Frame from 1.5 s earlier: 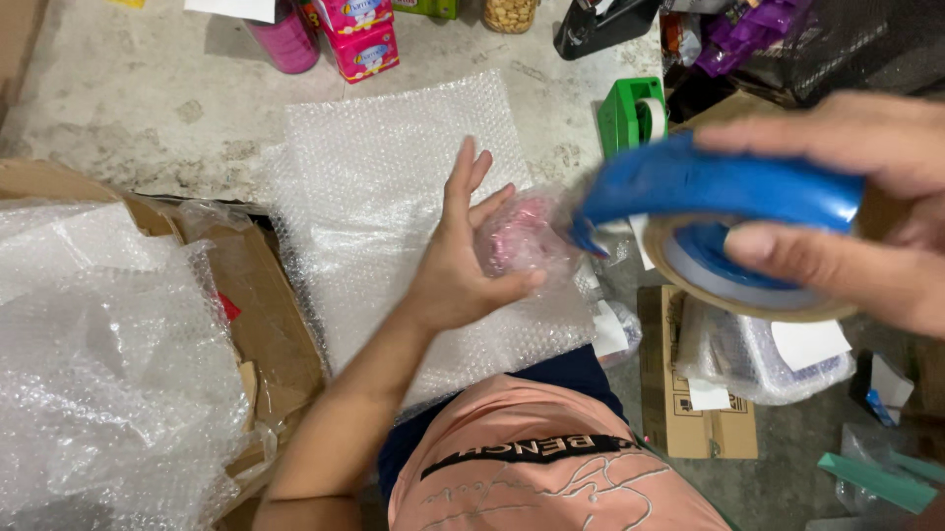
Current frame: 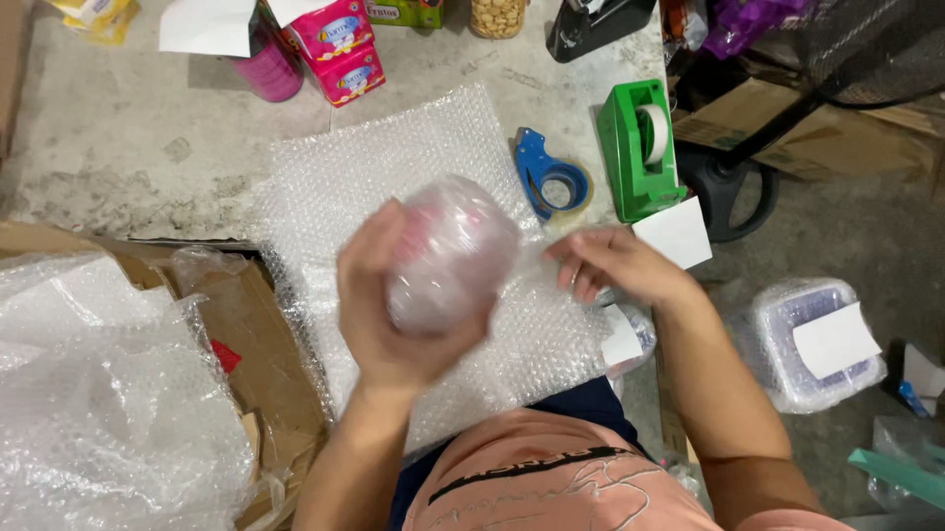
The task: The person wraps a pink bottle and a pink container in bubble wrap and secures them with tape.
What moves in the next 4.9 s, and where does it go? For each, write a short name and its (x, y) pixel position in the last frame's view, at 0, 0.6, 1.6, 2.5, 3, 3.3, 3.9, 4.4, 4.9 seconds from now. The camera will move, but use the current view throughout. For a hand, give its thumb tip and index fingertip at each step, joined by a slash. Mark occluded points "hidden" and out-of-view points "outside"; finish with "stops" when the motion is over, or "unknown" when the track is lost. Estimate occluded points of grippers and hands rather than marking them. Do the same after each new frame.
pink bottle in bubble wrap: (447, 254) (574, 340) (583, 310) (575, 343) (509, 295) (467, 175) (514, 203) (485, 176) (514, 198)
blue packing tape dispenser: (552, 180) (552, 180) (552, 180) (552, 180) (552, 180) (549, 168) (600, 82) (603, 214) (655, 216)
left hand: (482, 302)/(410, 241) (558, 407)/(500, 277) (559, 407)/(515, 243) (597, 424)/(574, 350) (532, 323)/(509, 214) (484, 171)/(465, 113) (541, 208)/(441, 132) (496, 181)/(477, 125) (507, 240)/(525, 158)
right hand: (564, 238)/(550, 247) (591, 317)/(544, 242) (602, 277)/(575, 228) (621, 364)/(611, 334) (625, 146)/(630, 109) (534, 204)/(551, 162) (600, 91)/outside (619, 258)/(602, 177) (689, 270)/(651, 201)

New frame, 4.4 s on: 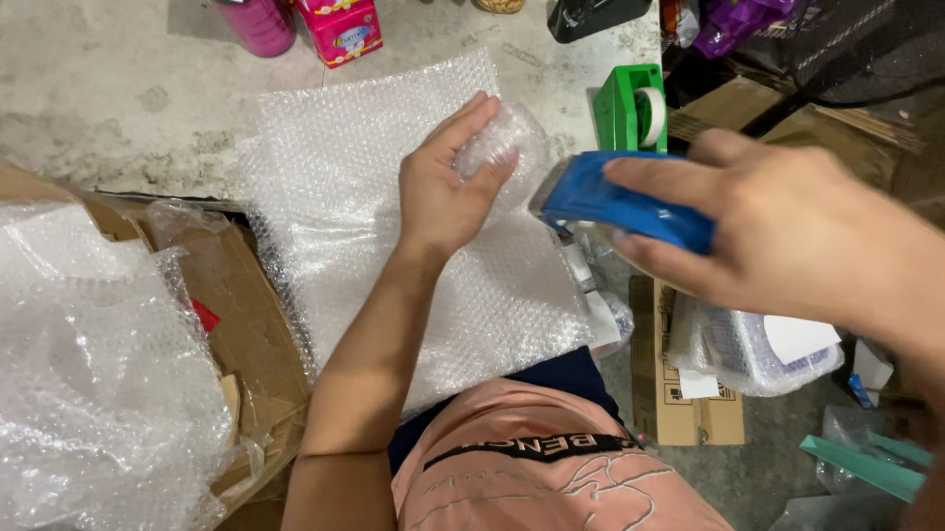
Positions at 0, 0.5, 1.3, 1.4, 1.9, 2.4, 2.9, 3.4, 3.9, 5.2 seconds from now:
pink bottle in bubble wrap: (499, 155) (529, 180) (503, 144) (484, 147) (397, 188) (477, 230) (474, 224) (478, 214) (474, 223) (467, 229)
blue packing tape dispenser: (628, 204) (672, 211) (597, 202) (652, 207) (553, 127) (546, 143) stops
white paper slip: (692, 234) (692, 234) (692, 234) (692, 234) (692, 234) (692, 234) (692, 234) (708, 238) (541, 225) (502, 231)
left hand: (511, 161)/(497, 101) (518, 223)/(545, 139) (502, 158)/(382, 43) (474, 162)/(396, 55) (334, 207)/(345, 156) (370, 230)/(409, 208) (520, 202)/(486, 168) (546, 212)/(526, 174) (490, 193)/(484, 194) (457, 295)/(491, 252)
right hand: (639, 250)/(628, 165) (701, 268)/(668, 195) (619, 263)/(600, 222) (616, 257)/(596, 242) (551, 165)/(542, 126) (555, 222)/(559, 190) (630, 201)/(645, 188) (684, 247)/(708, 202) (533, 234)/(529, 201) (668, 200)/(672, 208)

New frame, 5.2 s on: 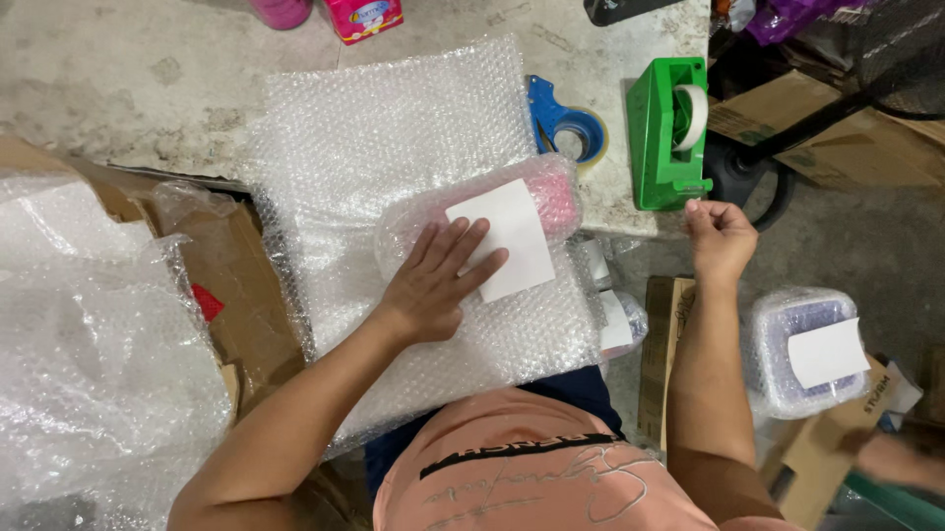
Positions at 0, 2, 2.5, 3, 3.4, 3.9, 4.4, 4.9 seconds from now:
pink bottle in bubble wrap: (475, 221) outside hidden hidden hidden hidden hidden hidden
white paper slip: (502, 239) outside hidden hidden hidden hidden hidden hidden
magenta jar with black lid: (281, 10) (281, 10) (281, 10) (281, 10) (281, 10) (281, 10) (281, 10) outside
left hand: (461, 289)/(498, 247) outside unknown
right hand: (690, 199)/(694, 207) (319, 294)/(296, 278) outside outside (383, 250)/(380, 203) (422, 225)/(439, 170) (420, 224)/(438, 172) (421, 207)/(441, 155)

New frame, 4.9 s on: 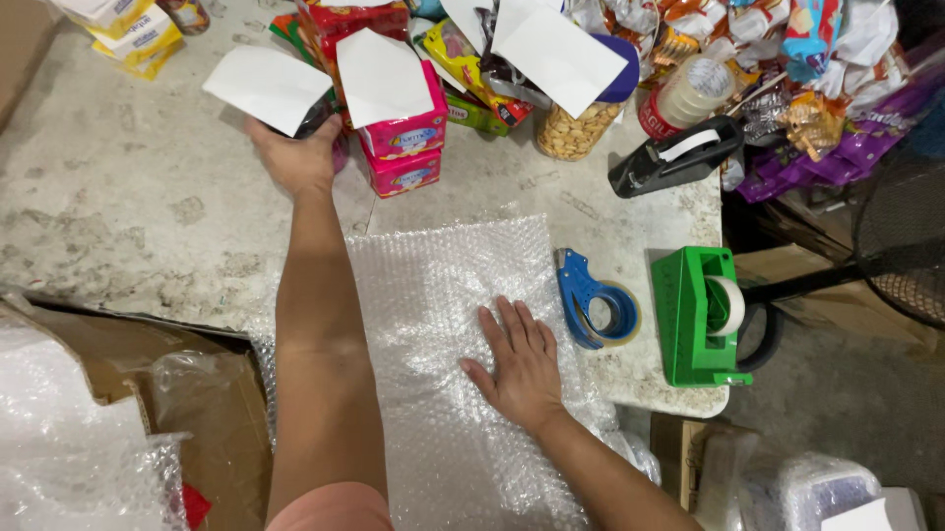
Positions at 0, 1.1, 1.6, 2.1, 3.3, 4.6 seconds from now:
magenta jar with black lid: (317, 130) outside outside outside (511, 358) (509, 353)
white paper slip: (267, 87) outside (711, 501) (715, 432) (716, 453) (716, 453)
left hand: (339, 120)/(257, 103) outside/(502, 506) outside/(468, 443) outside/(445, 451) (333, 443)/(322, 444) (369, 449)/(342, 446)
right hand: (465, 364)/(487, 310) outside (687, 431)/(695, 432) (705, 382)/(744, 385) (499, 409)/(543, 320) (497, 407)/(546, 320)

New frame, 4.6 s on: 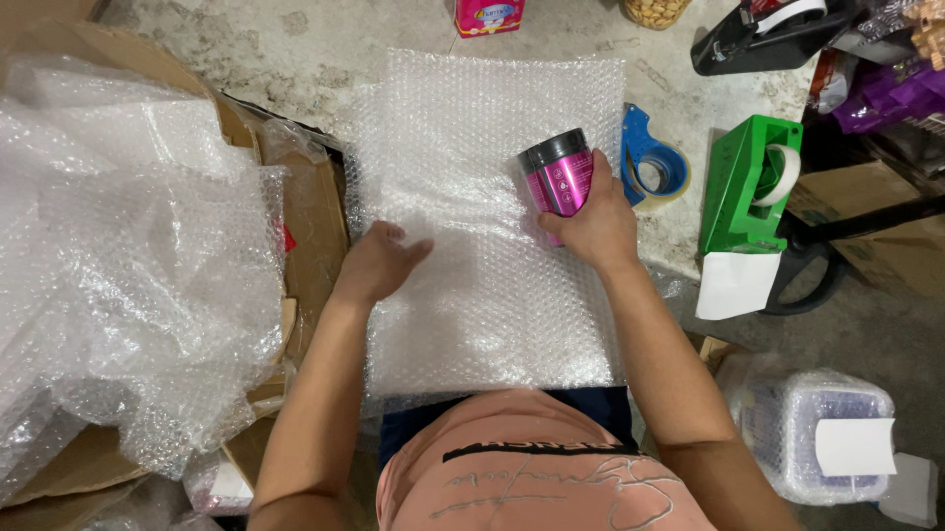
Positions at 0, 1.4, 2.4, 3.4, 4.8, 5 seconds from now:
magenta jar with black lid: (561, 180) (571, 175) (742, 194) (680, 269) (827, 312) (809, 305)
narrow bubble wrap sheet: hidden (443, 191) (554, 214) (577, 233) (713, 146) (763, 214)
left hand: (422, 238)/(398, 236) (458, 271)/(447, 227) (609, 217)/(564, 144) (533, 218)/(494, 203) outside outside
right hand: (541, 222)/(604, 148) (503, 261)/(507, 200) (743, 224)/(751, 198) (688, 297)/(690, 254) (871, 362)/(849, 299) (837, 357)/(816, 284)

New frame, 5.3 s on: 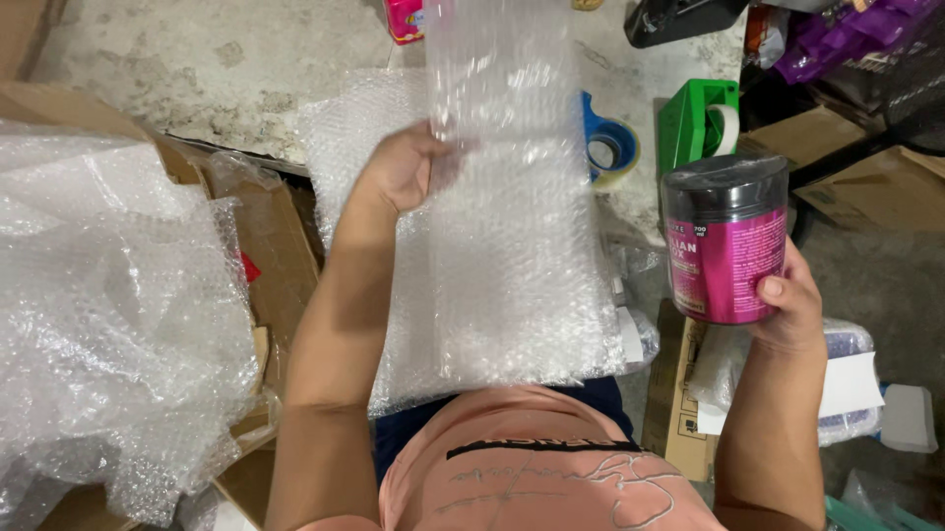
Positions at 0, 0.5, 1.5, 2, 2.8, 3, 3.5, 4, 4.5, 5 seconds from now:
magenta jar with black lid: (725, 240) (657, 228) (483, 208) (483, 210) (477, 203) (476, 217) (479, 203) (472, 206) (470, 195) (478, 196)
narrow bubble wrap sheet: (514, 184) (497, 195) (497, 195) (497, 195) (467, 150) (469, 153) (474, 135) (465, 139) (467, 139) (472, 128)
wide bubble wrap sheet: (428, 243) (428, 243) (428, 243) (450, 212) (450, 171) (449, 173) (452, 153) (447, 156) (445, 157) (446, 144)
left hand: (447, 142)/(461, 118) (453, 274)/(401, 239) (460, 388)/(466, 340) (419, 357)/(420, 349) (422, 190)/(405, 179) (455, 198)/(435, 162) (452, 170)/(438, 172) (370, 186)/(353, 167) (460, 358)/(456, 342) (487, 234)/(460, 205)
right hand: (769, 281)/(744, 217) (677, 264)/(681, 194) (514, 247)/(472, 170) (509, 241)/(470, 176) (524, 193)/(506, 154) (526, 208)/(512, 160) (523, 198)/(531, 159) (472, 171)/(476, 163) (469, 164)/(474, 156) (473, 170)/(479, 155)

